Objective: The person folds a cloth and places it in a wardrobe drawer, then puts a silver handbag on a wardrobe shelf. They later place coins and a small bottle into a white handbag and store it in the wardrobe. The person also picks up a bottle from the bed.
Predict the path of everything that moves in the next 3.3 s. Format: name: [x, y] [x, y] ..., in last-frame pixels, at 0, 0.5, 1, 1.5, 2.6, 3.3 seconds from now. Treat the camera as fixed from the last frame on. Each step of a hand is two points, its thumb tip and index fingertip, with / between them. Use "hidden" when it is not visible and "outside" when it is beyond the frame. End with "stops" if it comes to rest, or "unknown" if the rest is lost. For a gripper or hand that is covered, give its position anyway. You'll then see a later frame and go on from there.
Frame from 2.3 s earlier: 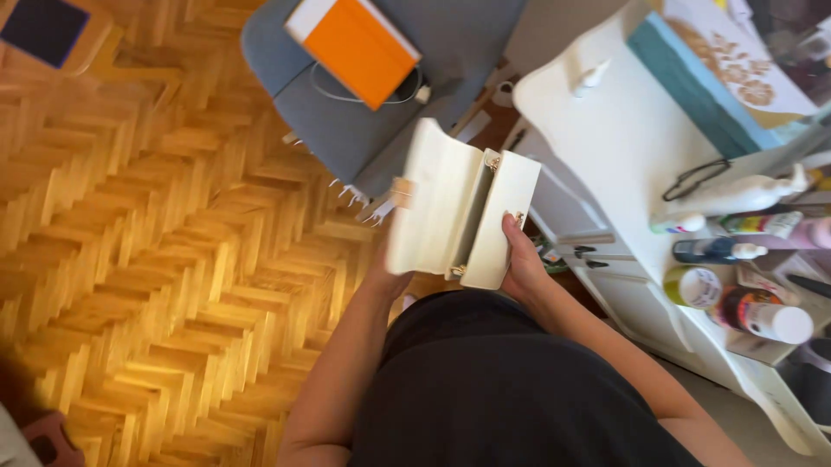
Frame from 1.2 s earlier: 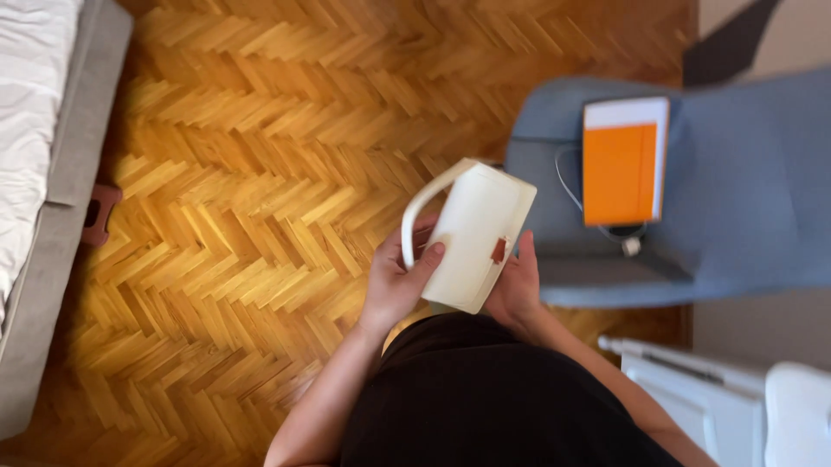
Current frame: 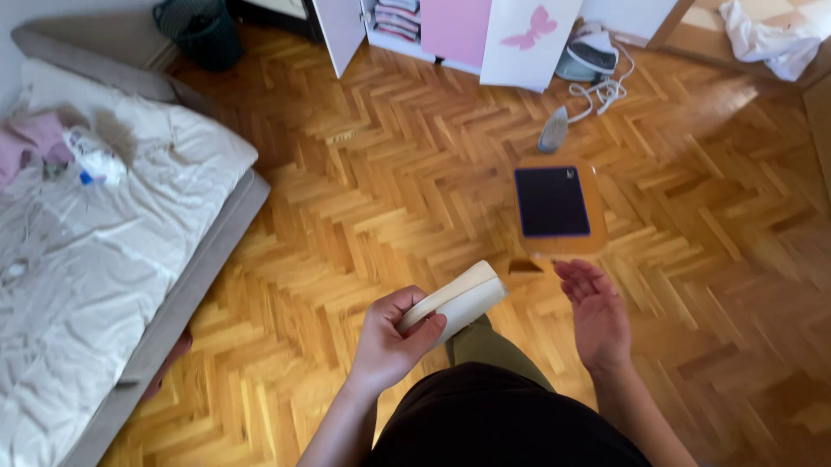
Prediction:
white handbag: [461, 301] outside outside outside outside outside
pink wardrobe door with white butterflies: [454, 29] [454, 29] [454, 29] [454, 29] outside outside
left hand: [442, 313]/[424, 328] [441, 13]/[434, 16] outside outside outside outside
right hand: [602, 281]/[573, 261] [496, 7]/outside outside outside outside outside

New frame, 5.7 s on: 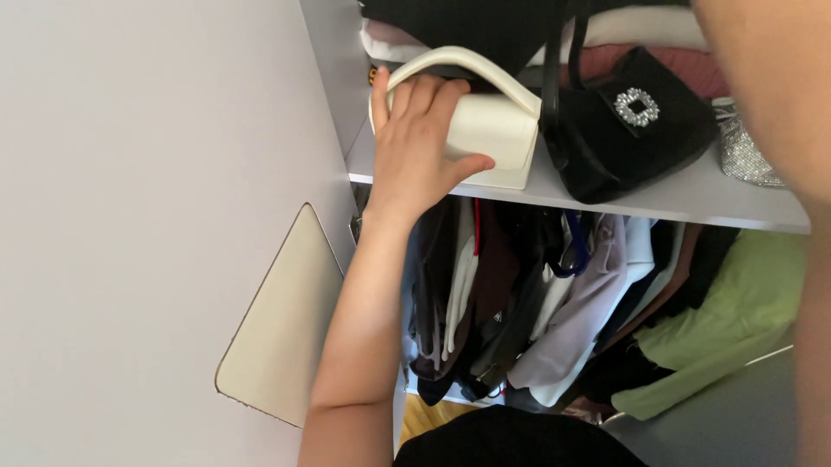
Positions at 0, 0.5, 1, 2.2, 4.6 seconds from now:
white handbag: [465, 136] [444, 196] [457, 246] [465, 91] [445, 167]
black clutch with gold V clasp: hidden hidden [464, 81] [494, 41] [494, 41]
pink wardrobe door with white butterflies: [169, 221] [169, 221] [169, 221] [169, 221] [151, 360]
cream wardrobe door with pink butterfly: [734, 422] [734, 422] [734, 422] [734, 422] [812, 451]
left hand: [493, 165]/[465, 91] [474, 226]/[439, 171] [486, 269]/[444, 226] [472, 144]/[467, 56] outside

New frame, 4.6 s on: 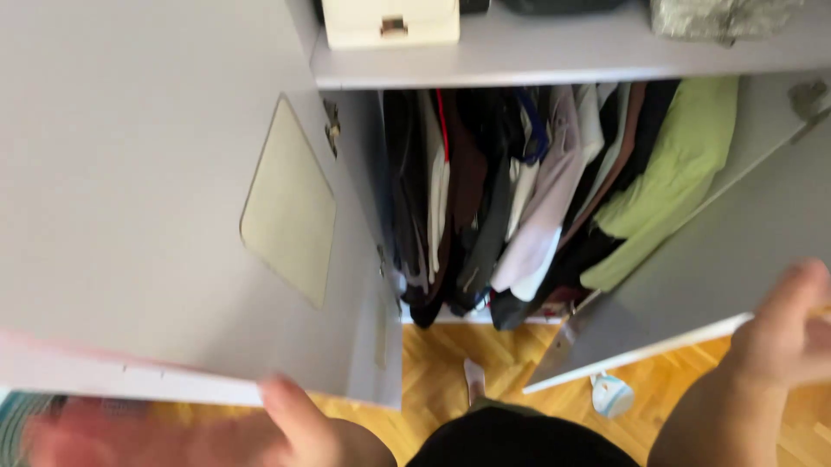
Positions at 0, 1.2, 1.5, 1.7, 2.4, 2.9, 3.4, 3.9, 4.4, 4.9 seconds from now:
pink wardrobe door with white butterflies: [169, 201] [487, 102] [463, 110] [459, 119] [425, 280] stops
cream wardrobe door with pink butterfly: [721, 253] [686, 94] [652, 144] [644, 156] [644, 156] [644, 156] hidden hidden hidden hidden
left hand: [299, 377]/[204, 436] [589, 151]/[594, 117] [561, 143]/[571, 110] [551, 166]/[556, 136] outside outside unknown
right hand: [808, 254]/[799, 305] [593, 150]/[625, 104] [579, 146]/[613, 101] [579, 147]/[609, 105] [483, 387]/[494, 357] outside outside outside outside outside

